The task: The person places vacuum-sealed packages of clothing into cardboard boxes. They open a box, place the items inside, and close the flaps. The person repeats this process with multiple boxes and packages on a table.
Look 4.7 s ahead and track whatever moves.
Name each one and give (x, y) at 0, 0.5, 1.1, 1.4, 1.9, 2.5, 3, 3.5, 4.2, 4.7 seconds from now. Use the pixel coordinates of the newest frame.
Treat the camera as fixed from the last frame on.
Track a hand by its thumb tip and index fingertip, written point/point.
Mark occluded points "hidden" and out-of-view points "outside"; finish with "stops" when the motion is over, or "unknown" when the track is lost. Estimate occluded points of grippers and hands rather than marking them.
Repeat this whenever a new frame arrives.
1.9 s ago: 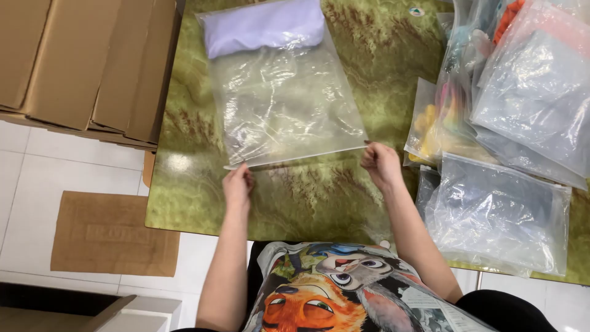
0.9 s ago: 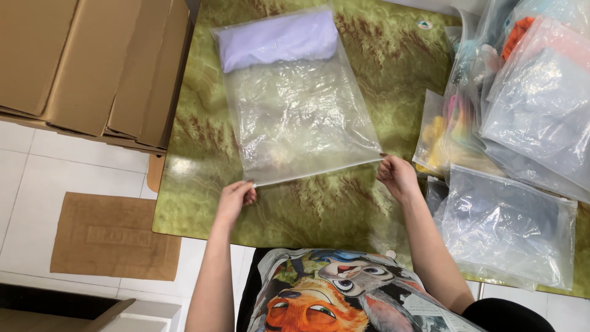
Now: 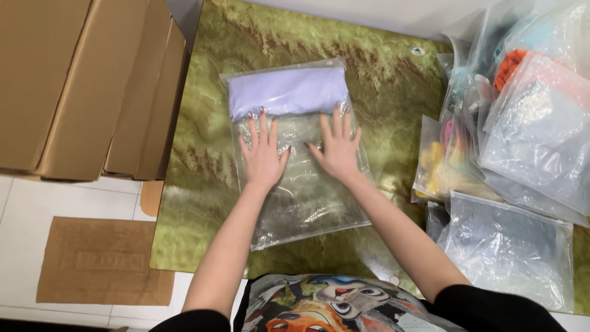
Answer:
clear zip bag with lavender garment: (297, 143) (295, 136) (298, 157) (299, 163) (301, 164) (293, 124) (294, 101) stops
left hand: (288, 145)/(275, 120) (284, 150)/(272, 128) (263, 188)/(260, 168) (231, 204)/(237, 183) (250, 204)/(252, 185) (239, 161)/(243, 165) (271, 114)/(250, 91) (281, 112)/(265, 90) stops
right hand: (307, 142)/(322, 115) (304, 146)/(316, 122) (328, 179)/(345, 155) (358, 196)/(373, 176) (372, 187)/(364, 182) (391, 137)/(377, 129) (310, 105)/(321, 82) (303, 102)/(313, 80) (300, 100)/(310, 80) (298, 101)/(307, 83)

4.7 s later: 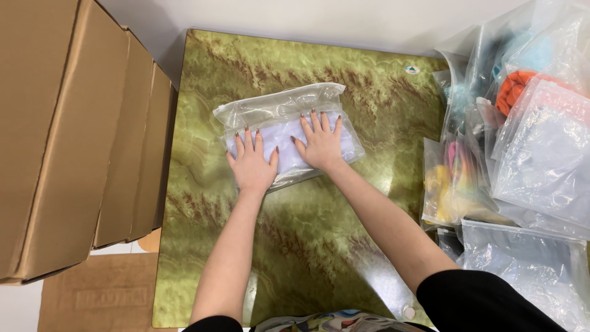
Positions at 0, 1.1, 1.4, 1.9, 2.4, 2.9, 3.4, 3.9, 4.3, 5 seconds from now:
clear zip bag with lavender garment: (288, 138) (287, 142) (305, 134) (395, 83) (398, 87) stops
left hand: (276, 150)/(259, 134) (251, 166)/(225, 160) (263, 149)/(248, 148) (362, 96)/(345, 74) (312, 128)/(306, 114) (274, 214)/(262, 195) (257, 257)/(241, 238) (185, 322)/(158, 319) outside outside
right hand: (294, 139)/(302, 118) (338, 138)/(353, 133) (355, 135)/(361, 132) (420, 95)/(457, 72) (366, 116)/(381, 90) (314, 189)/(327, 163) (299, 237)/(311, 211) (308, 275)/(314, 249) (255, 319)/(268, 279) outside

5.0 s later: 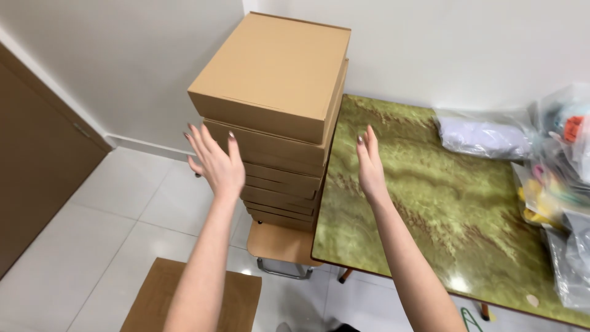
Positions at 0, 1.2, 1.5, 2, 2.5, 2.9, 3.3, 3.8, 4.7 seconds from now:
brown cardboard mailer box: (275, 72) (276, 70) (278, 72) (296, 63) (439, 139) (436, 220) (421, 200) (401, 187) (411, 183)
left hand: (230, 137)/(204, 127) (194, 47)/(207, 54) (198, 48)/(211, 58) (202, 31)/(214, 27) (380, 128)/(364, 111) (418, 205)/(398, 192) (393, 194)/(377, 189) (377, 188)/(362, 188) (386, 153)/(364, 146)
right hand: (358, 140)/(368, 126) (286, 66)/(313, 66) (297, 72)/(316, 73) (335, 83)/(349, 81) (527, 199)/(517, 194) (521, 246)/(520, 243) (474, 201)/(485, 199) (455, 182)/(472, 180) (488, 188)/(501, 184)

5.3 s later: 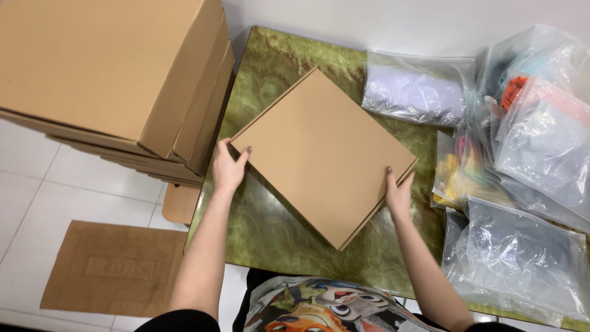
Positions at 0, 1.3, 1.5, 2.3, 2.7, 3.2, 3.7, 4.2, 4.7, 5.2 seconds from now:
brown cardboard mailer box: (324, 157) (313, 156) (307, 155) (305, 152) (304, 150) (281, 159) (281, 160) (309, 171) (310, 150) (274, 158)
left hand: (251, 150)/(230, 142) (238, 191)/(233, 199) (226, 187)/(223, 196) (225, 180)/(224, 193) (223, 180)/(220, 192) (252, 191)/(237, 204) (267, 200)/(238, 208) (276, 181)/(253, 186) (288, 191)/(257, 174) (255, 211)/(210, 210)
right hand: (387, 168)/(412, 170) (380, 203)/(385, 202) (369, 192)/(378, 189) (371, 183)/(382, 189) (370, 185)/(382, 191) (322, 231)/(332, 225) (360, 139)/(378, 124) (382, 184)/(382, 185) (365, 190)/(368, 191) (352, 142)/(363, 126)

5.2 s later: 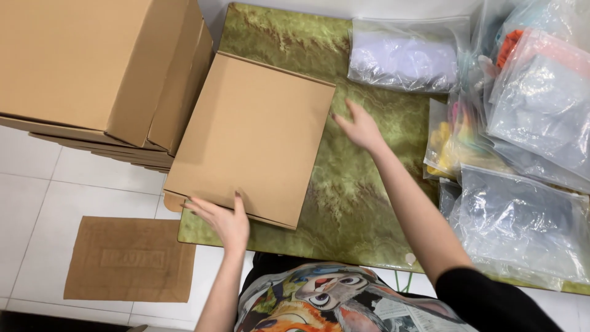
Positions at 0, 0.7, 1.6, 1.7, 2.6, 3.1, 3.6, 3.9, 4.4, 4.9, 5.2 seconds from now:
brown cardboard mailer box: (254, 140) (283, 144) (288, 123) (289, 121) (284, 118) (282, 109) (276, 98) (273, 84) (272, 71) (275, 68) (280, 72)
left hand: (239, 194)/(193, 196) (252, 181)/(213, 177) (229, 178)/(223, 180) (226, 175)/(220, 176) (220, 161)/(216, 187) (201, 141)/(192, 164) (202, 76)/(121, 49) (265, 155)/(255, 144) (258, 146)/(259, 145) (257, 141)/(258, 140) (258, 134)/(259, 134)
right hand: (334, 118)/(345, 100) (364, 134)/(375, 130) (358, 151)/(366, 153) (358, 151)/(370, 152) (348, 159)/(367, 157) (378, 137)/(382, 128) (394, 9)/outside outside outside outside (391, 78)/(398, 74)

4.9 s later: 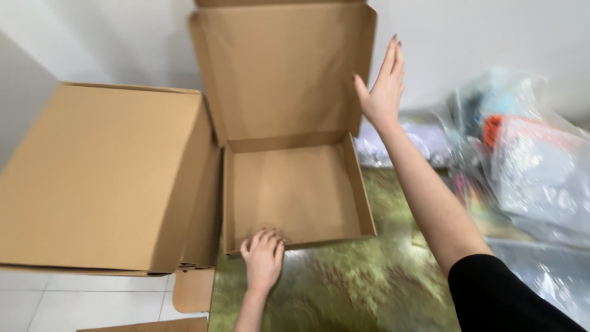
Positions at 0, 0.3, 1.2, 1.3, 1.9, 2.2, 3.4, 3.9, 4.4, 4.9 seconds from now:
clear zip bag with lavender garment: (415, 143) (415, 143) (442, 120) (444, 118) (491, 189) (473, 244) outside outside (340, 196) (278, 121)
left hand: (282, 243)/(282, 241) (283, 236)/(282, 235) (278, 236)/(281, 240) (277, 236)/(280, 241) (264, 224)/(262, 230) (261, 223)/(258, 227) (356, 297)/(348, 301) (372, 328)/(362, 312) (260, 183)/(253, 179) (247, 146)/(238, 143)
right hand: (356, 76)/(394, 41) (397, 167)/(402, 162) (360, 160)/(366, 163) (363, 160)/(365, 159) (415, 226)/(422, 228) (421, 271)/(426, 273) (405, 236)/(417, 232) (465, 270)/(462, 262) (356, 167)/(363, 162) (320, 145)/(328, 144)

